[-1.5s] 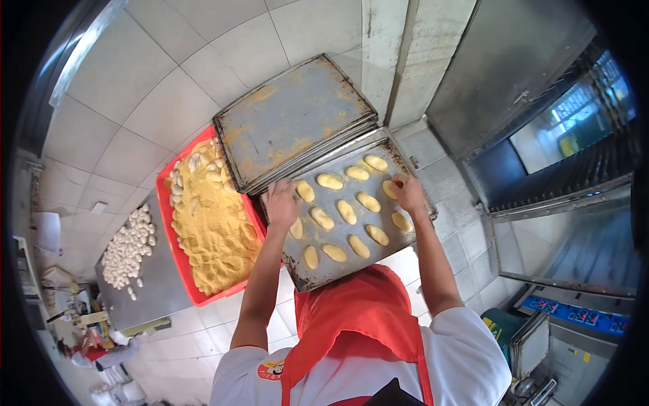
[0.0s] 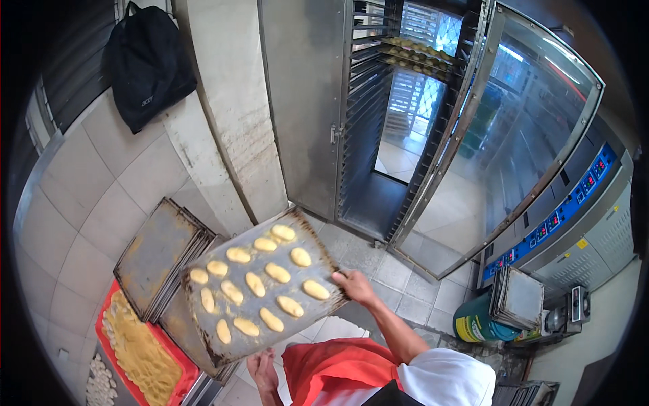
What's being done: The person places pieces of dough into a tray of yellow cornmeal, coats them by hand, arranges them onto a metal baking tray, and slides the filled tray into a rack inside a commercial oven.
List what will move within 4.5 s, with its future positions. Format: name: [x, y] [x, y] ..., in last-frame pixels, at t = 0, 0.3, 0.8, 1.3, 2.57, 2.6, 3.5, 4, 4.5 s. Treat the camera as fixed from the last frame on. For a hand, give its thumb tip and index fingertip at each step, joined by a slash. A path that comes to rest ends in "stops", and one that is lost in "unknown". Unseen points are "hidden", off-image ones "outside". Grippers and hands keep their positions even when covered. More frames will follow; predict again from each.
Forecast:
metal baking tray: [262, 286] [330, 188] [398, 61] [416, 44] hidden hidden hidden hidden hidden
left hand: [264, 354]/[258, 349] [299, 241]/[301, 239] [365, 69]/[368, 73] [395, 38]/[397, 47] [173, 378]/[176, 377] [167, 386]/[170, 386] [125, 357]/[124, 361] [112, 332]/[110, 329] [145, 370]/[136, 359]
right hand: [332, 274]/[336, 282] [419, 197]/[414, 207] [477, 83]/[473, 95] [489, 58]/[481, 75] [241, 325]/[234, 336] [229, 334]/[224, 345] [150, 317]/[155, 319] [112, 334]/[114, 326] [145, 374]/[138, 362]

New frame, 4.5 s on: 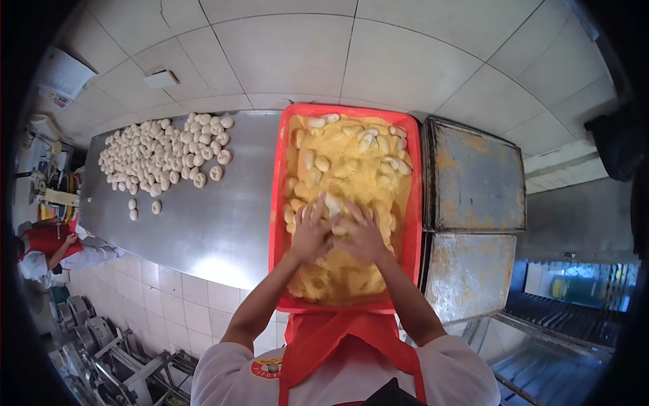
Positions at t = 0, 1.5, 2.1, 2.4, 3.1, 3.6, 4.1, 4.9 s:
oval dough piece: hidden hidden [305, 243] [322, 252] [438, 311] [454, 305] stops
oval dough piece: hidden hidden hidden hidden [457, 292] [480, 298] stops
left hand: [336, 238]/[338, 214] [337, 242]/[340, 230] [303, 242]/[301, 232] [317, 252]/[319, 235] [441, 303]/[440, 290] [499, 286]/[492, 275] [470, 298]/[473, 295] [384, 271]/[389, 253]
right hand: [335, 243]/[335, 219] [372, 248]/[381, 235] [341, 265]/[340, 254] [343, 245]/[343, 231] [452, 300]/[453, 291] [494, 295]/[494, 291] [485, 294]/[485, 291] [453, 295]/[452, 290]

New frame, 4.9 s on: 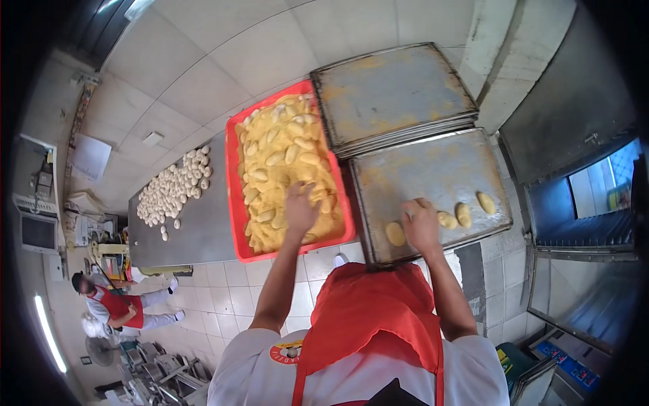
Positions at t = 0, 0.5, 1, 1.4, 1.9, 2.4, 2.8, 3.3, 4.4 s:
oval dough piece: hidden hidden hidden hidden [405, 194] [417, 194] [427, 194] [405, 198] [409, 193]
oval dough piece: hidden hidden hidden hidden [418, 197] [432, 192] stops
oval dough piece: hidden hidden [256, 216] [260, 223] [385, 201] [430, 175] [466, 174] [472, 174] [472, 174]
left hand: [322, 207]/[317, 189] [276, 223]/[274, 209] [252, 220]/[255, 208] [264, 224]/[262, 210] [385, 203]/[383, 193] [436, 163]/[428, 164] [429, 200]/[429, 186] [403, 200]/[406, 192] [278, 164]/[276, 156]
right hand: [406, 213]/[402, 208] [312, 218]/[312, 214] [284, 201]/[282, 194] [272, 187]/[273, 182] [413, 191]/[411, 186] [447, 180]/[448, 173] [468, 172]/[470, 169] [447, 188]/[444, 180] [306, 145]/[312, 141]

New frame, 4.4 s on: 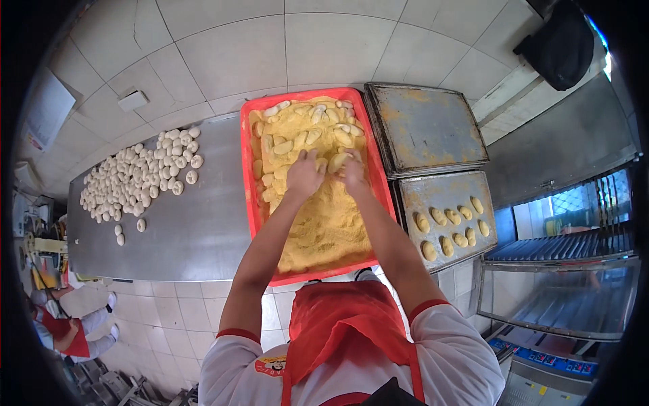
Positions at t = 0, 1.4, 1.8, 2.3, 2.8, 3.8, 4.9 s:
metal baking tray: [447, 218] [447, 218] [447, 218] [447, 218] [443, 217] [461, 225] [625, 223]
oval dough piece: [338, 162] [432, 197] stops
oval dough piece: hidden hidden [436, 191] [448, 191] [450, 184] stops
left hand: [319, 170]/[316, 160] [420, 198]/[421, 188] [456, 174]/[449, 167] [460, 193]/[462, 186] [437, 256]/[430, 247] [430, 255]/[415, 255] [618, 180]/[620, 177]
right hand: [346, 155]/[348, 152] [441, 200]/[436, 188] [467, 187]/[469, 180] [471, 187]/[470, 182] [484, 221]/[484, 219] [492, 222]/[488, 225] [622, 282]/[624, 274]

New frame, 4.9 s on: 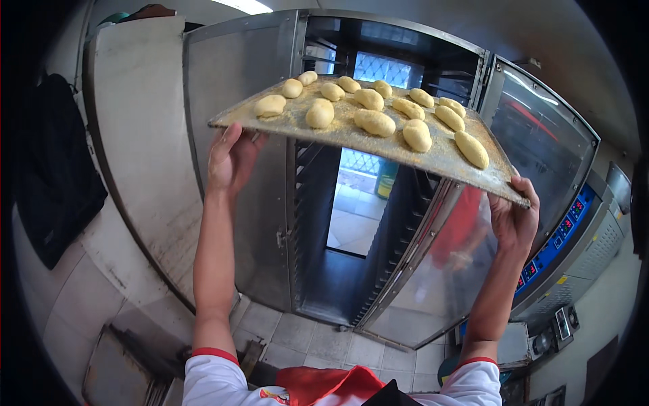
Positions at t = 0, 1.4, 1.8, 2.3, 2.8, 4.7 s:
metal baking tray: [370, 124] [389, 90] hidden hidden hidden hidden
left hand: [232, 126]/[248, 107] [395, 240]/[385, 231] outside/[235, 405] unknown
right hand: [516, 179]/[502, 163] [435, 300]/[427, 299] [291, 386]/[277, 384] unknown

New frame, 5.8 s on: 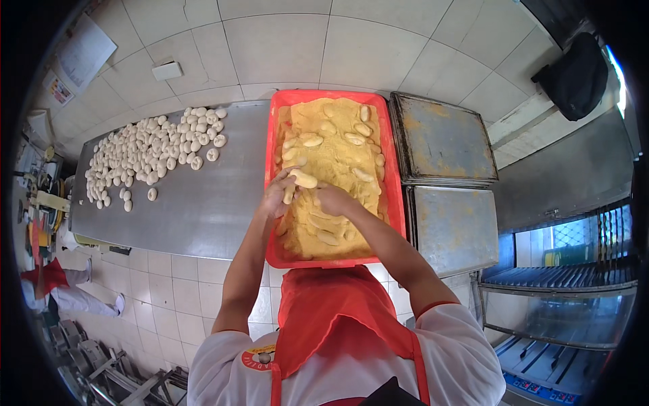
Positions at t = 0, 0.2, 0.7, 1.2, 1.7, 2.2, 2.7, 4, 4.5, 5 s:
oval dough piece: [303, 179] [304, 190] [434, 257] [451, 255] stops
oval dough piece: hidden hidden [447, 253] [462, 252] stops
oval dough piece: hidden hidden hidden [447, 242] [471, 247] [476, 247] stops
oval dough piece: hidden hidden hidden hidden hidden hidden hidden [384, 212] [442, 227] [466, 222]
oval dough piece: hidden hidden hidden hidden hidden hidden hidden [410, 238] [454, 220] [480, 218]
left hand: [292, 175]/[297, 170] [295, 185]/[296, 181] [429, 256]/[427, 250] [448, 249]/[445, 239] [464, 249]/[469, 244] [462, 247]/[468, 235] [322, 217]/[316, 209] [396, 218]/[391, 211] [438, 225]/[438, 213] [462, 219]/[460, 207]
right hand: [322, 201]/[315, 195] [322, 202]/[320, 192] [438, 253]/[437, 248] [468, 244]/[470, 239] [480, 244]/[482, 245] [477, 251]/[478, 246] [378, 217]/[378, 213] [418, 239]/[413, 231] [457, 222]/[459, 215] [477, 223]/[480, 217]

